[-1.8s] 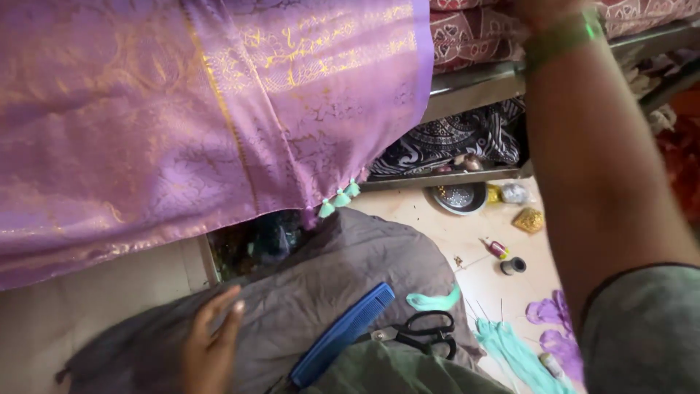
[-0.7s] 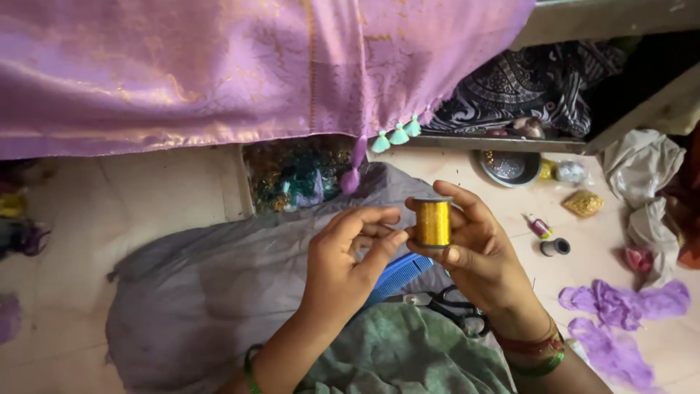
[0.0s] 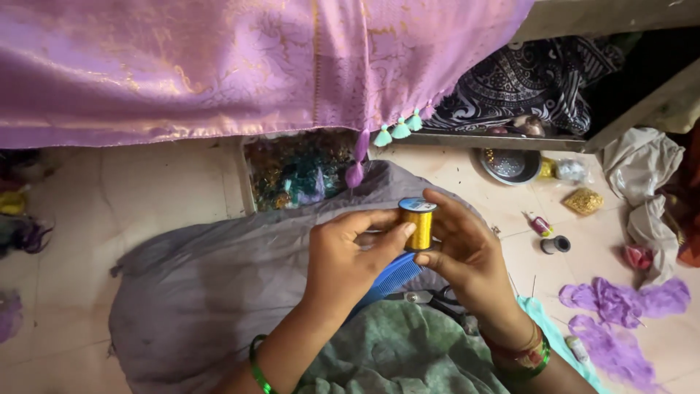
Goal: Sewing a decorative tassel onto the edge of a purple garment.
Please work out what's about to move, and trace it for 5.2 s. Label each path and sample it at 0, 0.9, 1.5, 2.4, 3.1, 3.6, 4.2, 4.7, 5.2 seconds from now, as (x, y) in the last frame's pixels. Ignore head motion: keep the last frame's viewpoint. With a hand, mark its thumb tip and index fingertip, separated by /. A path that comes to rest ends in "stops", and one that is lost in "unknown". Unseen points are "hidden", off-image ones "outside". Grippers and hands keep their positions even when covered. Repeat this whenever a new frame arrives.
gold thread spool: (416, 223) (447, 224) (433, 230) (466, 204) (429, 168) (432, 182) (453, 206) (365, 284) (404, 272)
left hand: (401, 227)/(398, 214) (369, 232)/(370, 228) (409, 236)/(401, 233) (335, 232)/(336, 233) (303, 249)/(307, 247) (297, 256)/(302, 254) (308, 259)/(313, 260) (292, 251)/(303, 256) (311, 293)/(318, 287)
right hand: (416, 263)/(424, 196) (470, 239)/(445, 183) (431, 255)/(433, 192) (487, 205)/(467, 184) (443, 151)/(439, 155) (437, 164)/(432, 169) (437, 201)/(449, 199) (360, 296)/(353, 256) (409, 237)/(350, 216)

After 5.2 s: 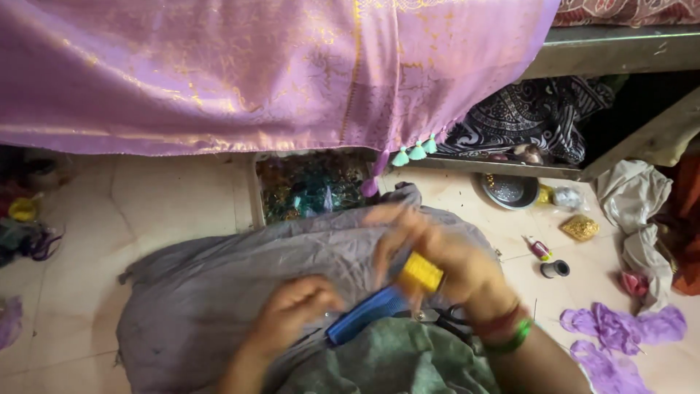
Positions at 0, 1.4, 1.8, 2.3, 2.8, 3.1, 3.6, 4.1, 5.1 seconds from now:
gold thread spool: (421, 274) (455, 223) (416, 294) (417, 239) (440, 207) (374, 265) (444, 207) (436, 197) (448, 210)
looped gold thread strands: hidden (318, 247) (325, 246) (334, 245) (342, 247) (341, 241) (340, 233) (351, 252) (327, 242)
left hand: (324, 299)/(330, 294) (268, 259)/(274, 265) (320, 286)/(325, 294) (277, 251)/(284, 253) (283, 268)/(278, 284) (300, 240)/(310, 247) (266, 255)/(271, 259) (302, 271)/(307, 278) (264, 251)/(273, 256)
right hand: (427, 240)/(369, 222) (460, 194)/(451, 193) (402, 252)/(370, 255) (412, 242)/(408, 236) (439, 186)/(437, 186) (382, 278)/(365, 258) (448, 188)/(444, 189) (436, 195)/(418, 181) (449, 196)/(448, 193)

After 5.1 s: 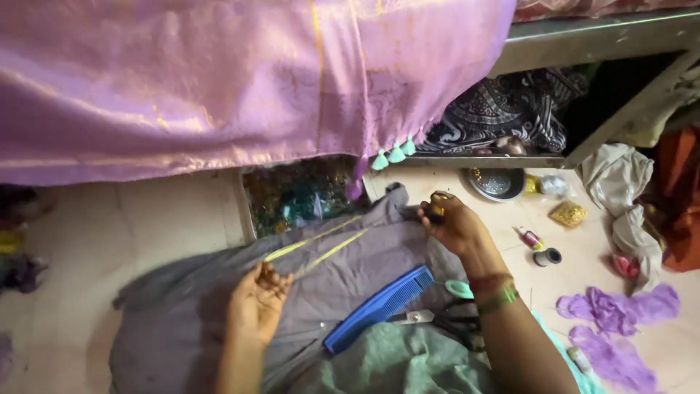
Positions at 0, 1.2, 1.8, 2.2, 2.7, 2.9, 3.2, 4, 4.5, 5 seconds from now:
gold thread spool: (436, 208) (409, 203) (350, 333) (442, 212) (436, 174) (452, 204) (472, 152) (421, 197) (365, 308) (436, 194)
looped gold thread strands: (317, 247) (340, 261) (388, 241) (326, 246) (333, 245) (327, 236) (331, 231) (332, 232) (333, 237) (334, 242)
left hand: (253, 261)/(263, 265) (276, 254)/(292, 275) (344, 293)/(357, 290) (257, 267)/(265, 269) (268, 259)/(279, 274) (251, 258)/(258, 259) (248, 242)/(253, 249) (254, 258)/(259, 264) (306, 241)/(319, 243) (257, 269)/(264, 275)
right hand: (437, 194)/(435, 191) (397, 213)/(387, 195) (367, 314)/(344, 269) (429, 201)/(433, 200) (426, 181)/(427, 176) (445, 197)/(447, 189) (455, 155)/(466, 139) (422, 206)/(415, 193) (354, 329)/(336, 295) (434, 186)/(432, 184)

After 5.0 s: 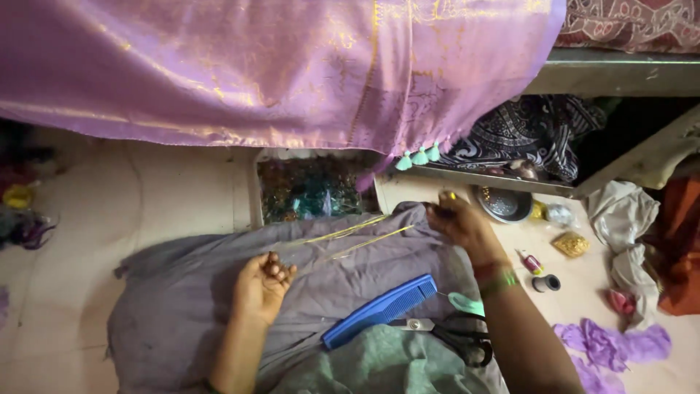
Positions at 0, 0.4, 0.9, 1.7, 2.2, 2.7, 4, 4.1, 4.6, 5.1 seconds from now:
gold thread spool: (447, 204) (374, 353) (449, 222) (446, 225) (448, 174) (366, 337) (438, 211) (439, 223) (443, 181) (362, 330)
looped gold thread strands: (342, 239) (340, 244) (337, 250) (339, 244) (348, 239) hidden hidden (319, 250) (341, 249) hidden
left hand: (264, 256)/(271, 262) (370, 275)/(387, 277) (271, 271)/(279, 274) (281, 260)/(288, 263) (281, 265)/(282, 283) (331, 250)/(346, 255) unknown
right hand: (447, 195)/(445, 193) (384, 364)/(367, 327) (449, 215)/(451, 212) (449, 213)/(448, 202) (439, 186)/(429, 179) (372, 356)/(350, 334) (433, 198)/(432, 192) (431, 220)/(432, 208) (434, 190)/(428, 173) (374, 313)/(350, 273)

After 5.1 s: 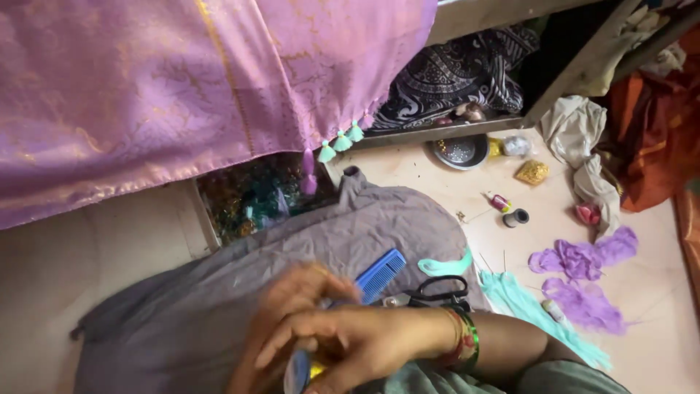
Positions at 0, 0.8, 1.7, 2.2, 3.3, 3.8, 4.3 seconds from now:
gold thread spool: (306, 371) (346, 279) (382, 165) (330, 360) (404, 204) (339, 279) (373, 226)
looped gold thread strands: hidden hidden (300, 245) (357, 247) (294, 249) (303, 248) (315, 266)
left hand: (270, 276)/(290, 275) (290, 291)/(306, 295) (241, 291)/(252, 295) (320, 290)/(328, 287) (233, 288)/(242, 297) (249, 282)/(262, 285) (270, 300)/(283, 308)
right hand: (316, 348)/(284, 308) (346, 297)/(316, 259) (376, 173)/(374, 162) (353, 374)/(305, 340) (409, 194)/(409, 195) (336, 306)/(321, 279) (365, 207)/(352, 211)

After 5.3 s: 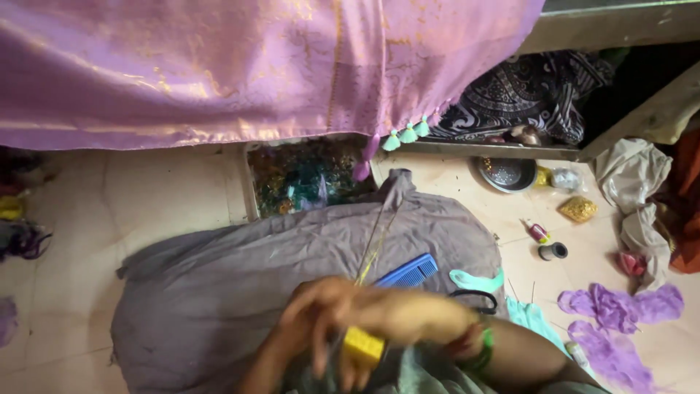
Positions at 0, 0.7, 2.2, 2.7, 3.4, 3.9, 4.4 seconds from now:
gold thread spool: (362, 346) (460, 212) (417, 194) (392, 279) (428, 206) (331, 369) (433, 187)
looped gold thread strands: (374, 247) (337, 237) (343, 254) (345, 223) (329, 239) (372, 242) (338, 240)
left hand: (321, 281)/(330, 294) (281, 264)/(288, 270) (294, 275)/(309, 281) (303, 254)/(320, 254) (273, 257)/(281, 255) (322, 252)/(337, 262) (271, 260)/(279, 268)
right hand: (347, 303)/(310, 308) (489, 169)/(450, 177) (422, 175)/(399, 174) (402, 255)/(368, 241) (422, 193)/(422, 186) outside/(292, 344) (430, 177)/(427, 172)

